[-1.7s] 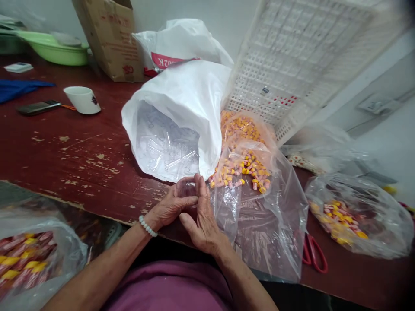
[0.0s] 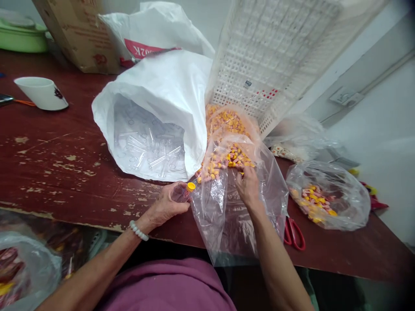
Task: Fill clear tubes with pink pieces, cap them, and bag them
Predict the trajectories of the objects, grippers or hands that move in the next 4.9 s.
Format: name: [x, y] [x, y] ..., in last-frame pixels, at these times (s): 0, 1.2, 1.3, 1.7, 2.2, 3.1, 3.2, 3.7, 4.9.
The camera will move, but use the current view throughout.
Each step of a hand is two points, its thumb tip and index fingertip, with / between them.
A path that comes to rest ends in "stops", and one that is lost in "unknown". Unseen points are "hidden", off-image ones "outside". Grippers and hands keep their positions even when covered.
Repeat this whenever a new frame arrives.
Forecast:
bunch of clear tubes: [180, 194] [187, 202] [187, 202] [176, 198] [174, 197] [176, 197] [176, 197] [187, 201] [191, 202]
pink piece with yellow cap: [191, 187] [190, 193] [191, 194] [185, 191] [183, 190] [185, 188] [185, 189] [197, 195] [200, 196]
pink piece with yellow cap: hidden hidden [196, 199] [176, 191] [174, 189] [176, 188] [176, 189] [189, 193] hidden
pink piece with yellow cap: hidden hidden hidden hidden hidden hidden hidden [209, 193] [188, 198]
left hand: [192, 206]/[191, 197] [199, 213]/[198, 204] [195, 212]/[194, 204] [180, 208]/[182, 201] [180, 206]/[181, 199] [184, 206]/[184, 196] [185, 206]/[185, 197] [194, 212]/[195, 202] [198, 217]/[199, 206]
right hand: [236, 175]/[232, 170] [191, 209]/[188, 198] [206, 198]/[200, 190] [221, 170]/[225, 168] [203, 178]/[200, 171] [230, 192]/[233, 188] [232, 194]/[233, 193] [210, 197]/[204, 191] [246, 189]/[248, 186]

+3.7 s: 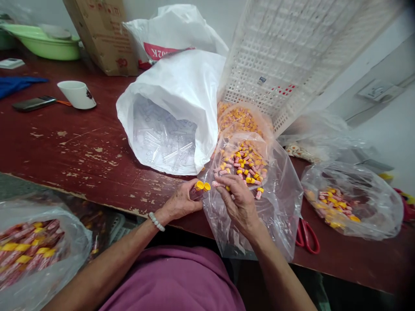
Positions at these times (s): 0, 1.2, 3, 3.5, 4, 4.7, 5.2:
bunch of clear tubes: [198, 192] [202, 193] [76, 214] hidden hidden hidden hidden
pink piece with yellow cap: [220, 184] [199, 189] hidden hidden hidden hidden hidden
left hand: [204, 202]/[206, 193] [208, 207]/[209, 198] [97, 227]/[92, 220] unknown
right hand: [220, 188]/[215, 182] [257, 185]/[259, 183] [140, 232]/[147, 188] [171, 191]/[166, 183] [172, 157]/[164, 155] [180, 159]/[182, 157] [188, 166]/[189, 161]

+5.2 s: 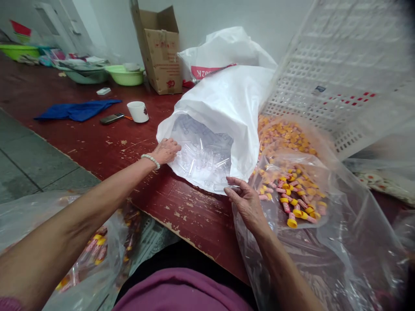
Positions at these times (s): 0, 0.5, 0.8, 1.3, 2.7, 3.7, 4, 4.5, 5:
bunch of clear tubes: hidden hidden [183, 164] [202, 195] [150, 187] [218, 221] [235, 236] [239, 245] [230, 227]
pink piece with yellow cap: hidden hidden hidden hidden hidden hidden [287, 227] [257, 230] [243, 213]
left hand: [175, 154]/[179, 154] [175, 169]/[183, 167] [186, 170]/[190, 165] [201, 202]/[206, 193] [163, 190]/[160, 181] [235, 237]/[233, 226] [242, 248]/[250, 247] [245, 261]/[251, 260] [242, 249]/[240, 238]
right hand: [227, 188]/[227, 180] [227, 188]/[233, 178] [221, 190]/[223, 181] [209, 192]/[212, 181] [182, 167]/[178, 161] [293, 221]/[296, 218] [295, 233]/[286, 219] [276, 254]/[259, 231] [308, 215]/[304, 204]

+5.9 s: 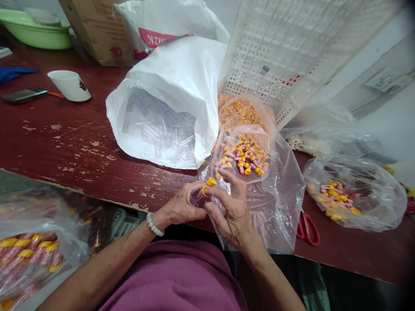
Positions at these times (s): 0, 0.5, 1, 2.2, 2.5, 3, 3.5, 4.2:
bunch of clear tubes: [199, 196] [185, 188] [188, 187] [192, 183] [197, 185] [199, 191] [185, 196] [144, 210]
pink piece with yellow cap: [211, 181] [193, 177] [193, 174] [196, 171] [200, 172] [204, 178] hidden hidden
pink piece with yellow cap: [206, 192] [188, 184] [189, 183] [197, 184] [204, 187] hidden hidden hidden
pink piece with yellow cap: hidden hidden hidden hidden [234, 174] [200, 190] hidden hidden
left hand: [210, 214]/[209, 201] [192, 202]/[193, 194] [195, 201]/[197, 190] [201, 196]/[200, 183] [203, 197]/[206, 186] [205, 200]/[204, 197] [195, 217]/[197, 208] [163, 222]/[164, 216]
right hand: [207, 203]/[204, 192] [238, 169]/[236, 166] [242, 166]/[245, 165] [244, 169]/[248, 166] [238, 176]/[234, 172] [206, 200]/[204, 188] [177, 221]/[183, 190] [136, 235]/[133, 203]

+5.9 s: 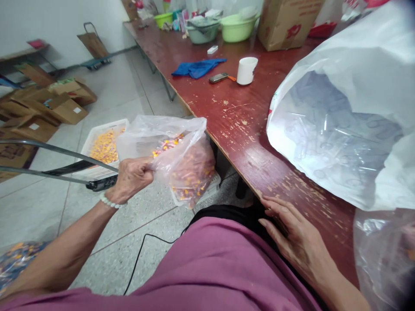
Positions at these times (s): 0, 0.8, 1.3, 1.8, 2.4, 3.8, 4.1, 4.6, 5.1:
bunch of clear tubes: hidden hidden hidden hidden [324, 128] [312, 176] [317, 172] [357, 200] [376, 231]
clear plastic bag of filled tubes: [162, 149] [291, 194] stops
left hand: [144, 172]/[147, 176] [177, 174]/[192, 167] [324, 130]/[348, 134] [322, 139]/[334, 146] [334, 138]/[334, 130] [325, 196]/[333, 172] [339, 194]/[334, 171] [385, 231]/[381, 201] [398, 262]/[404, 245]
right hand: [266, 218]/[262, 201] [312, 209]/[300, 192] [389, 155]/[398, 136] [368, 155]/[363, 148] [393, 184]/[392, 166] [303, 182]/[330, 164] outside outside outside

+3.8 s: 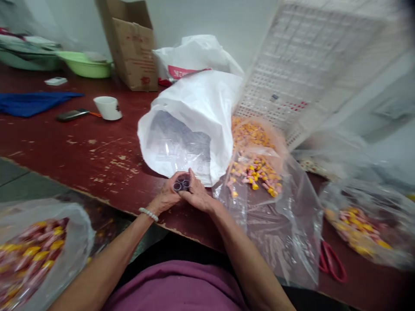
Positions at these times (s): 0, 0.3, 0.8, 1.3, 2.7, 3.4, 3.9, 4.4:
bunch of clear tubes: [182, 184] [180, 181] [199, 189] [210, 201] [215, 201] [204, 195] [218, 206] [216, 203]
pink piece with yellow cap: hidden hidden hidden [225, 196] [227, 202] [212, 189] hidden hidden
pink piece with yellow cap: hidden hidden hidden hidden [228, 201] [207, 196] [222, 211] [219, 209]
pink piece with yellow cap: hidden hidden hidden hidden hidden hidden [230, 199] [218, 198]
left hand: [191, 194]/[190, 176] [194, 189]/[189, 175] [211, 198]/[207, 183] [220, 211]/[220, 200] [226, 215]/[225, 202] [216, 206]/[211, 193] [220, 215]/[224, 208] [223, 215]/[222, 208]
right hand: [178, 191]/[190, 170] [225, 181]/[223, 170] [262, 185]/[262, 181] [229, 199]/[229, 195] [231, 207]/[230, 192] [255, 179]/[252, 177] [226, 203]/[226, 195] [225, 207]/[219, 198]

